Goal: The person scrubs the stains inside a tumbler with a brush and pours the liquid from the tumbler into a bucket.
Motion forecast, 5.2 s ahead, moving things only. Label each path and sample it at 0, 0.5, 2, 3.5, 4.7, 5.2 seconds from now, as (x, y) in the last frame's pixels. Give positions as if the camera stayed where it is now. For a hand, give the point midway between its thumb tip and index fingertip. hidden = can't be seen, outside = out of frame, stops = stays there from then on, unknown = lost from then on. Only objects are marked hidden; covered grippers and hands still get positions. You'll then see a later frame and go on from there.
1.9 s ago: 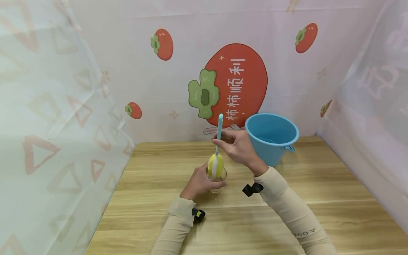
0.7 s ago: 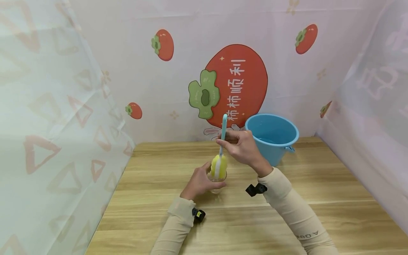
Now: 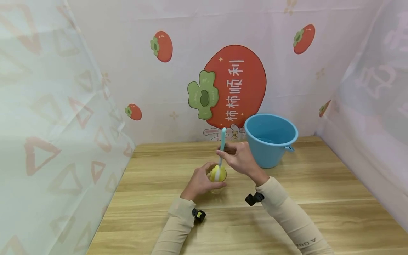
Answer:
yellow sponge brush with light blue handle: (221, 157) (221, 151) (220, 158) (218, 154) (216, 149) (214, 158)
right hand: (214, 152) (213, 146) (212, 156) (209, 150) (208, 143) (204, 154)

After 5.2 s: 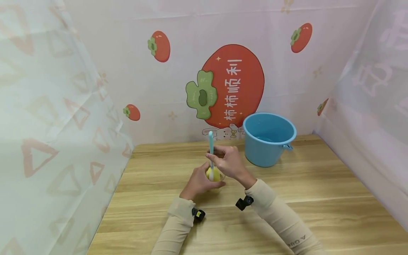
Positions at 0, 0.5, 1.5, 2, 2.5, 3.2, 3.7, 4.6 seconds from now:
yellow sponge brush with light blue handle: (212, 158) (215, 148) (214, 149) (213, 156) (215, 151) (213, 157) (216, 149) (218, 150)
right hand: (203, 154) (207, 141) (205, 142) (204, 150) (206, 144) (205, 152) (207, 142) (210, 144)

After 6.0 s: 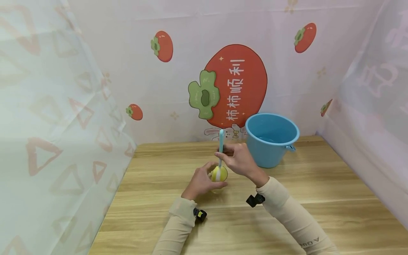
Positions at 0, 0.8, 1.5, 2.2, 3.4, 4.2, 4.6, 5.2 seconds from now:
yellow sponge brush with light blue handle: (221, 157) (219, 154) (217, 150) (219, 156) (218, 149) (216, 154) (215, 159) (214, 155)
right hand: (213, 154) (211, 150) (208, 146) (211, 153) (210, 143) (207, 151) (207, 157) (205, 152)

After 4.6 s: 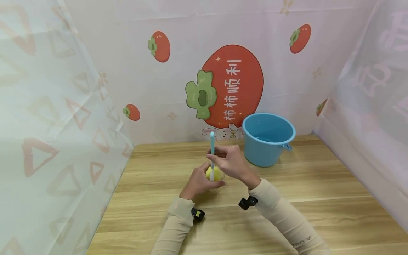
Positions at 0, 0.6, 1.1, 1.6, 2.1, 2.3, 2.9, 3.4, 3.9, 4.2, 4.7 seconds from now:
yellow sponge brush with light blue handle: (212, 158) (211, 154) (215, 152) (220, 155) (212, 156) (210, 156) (219, 154) (209, 156) (216, 151) (219, 155) (210, 156)
right hand: (204, 156) (203, 151) (207, 147) (212, 150) (203, 154) (202, 153) (210, 150) (200, 154) (208, 146) (211, 152) (201, 155)

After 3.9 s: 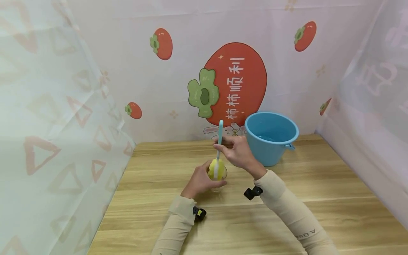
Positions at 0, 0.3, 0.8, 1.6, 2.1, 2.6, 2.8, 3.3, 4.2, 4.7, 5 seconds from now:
yellow sponge brush with light blue handle: (219, 151) (222, 154) (212, 156) (224, 152) (215, 155) (221, 152) (224, 153) (211, 157) (223, 151) (213, 155) (215, 154)
right hand: (211, 145) (214, 152) (203, 155) (216, 148) (207, 153) (213, 147) (216, 149) (202, 155) (215, 147) (205, 152) (207, 149)

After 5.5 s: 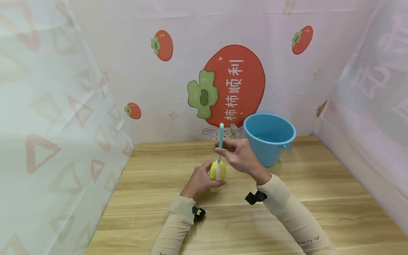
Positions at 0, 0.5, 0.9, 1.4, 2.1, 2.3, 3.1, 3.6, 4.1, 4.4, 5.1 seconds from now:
yellow sponge brush with light blue handle: (220, 153) (210, 154) (221, 151) (211, 156) (224, 152) (220, 154) (223, 153) (217, 156) (221, 147) (229, 133) (231, 161)
right hand: (211, 150) (202, 149) (213, 146) (203, 153) (216, 147) (212, 150) (215, 147) (209, 154) (214, 141) (222, 128) (227, 168)

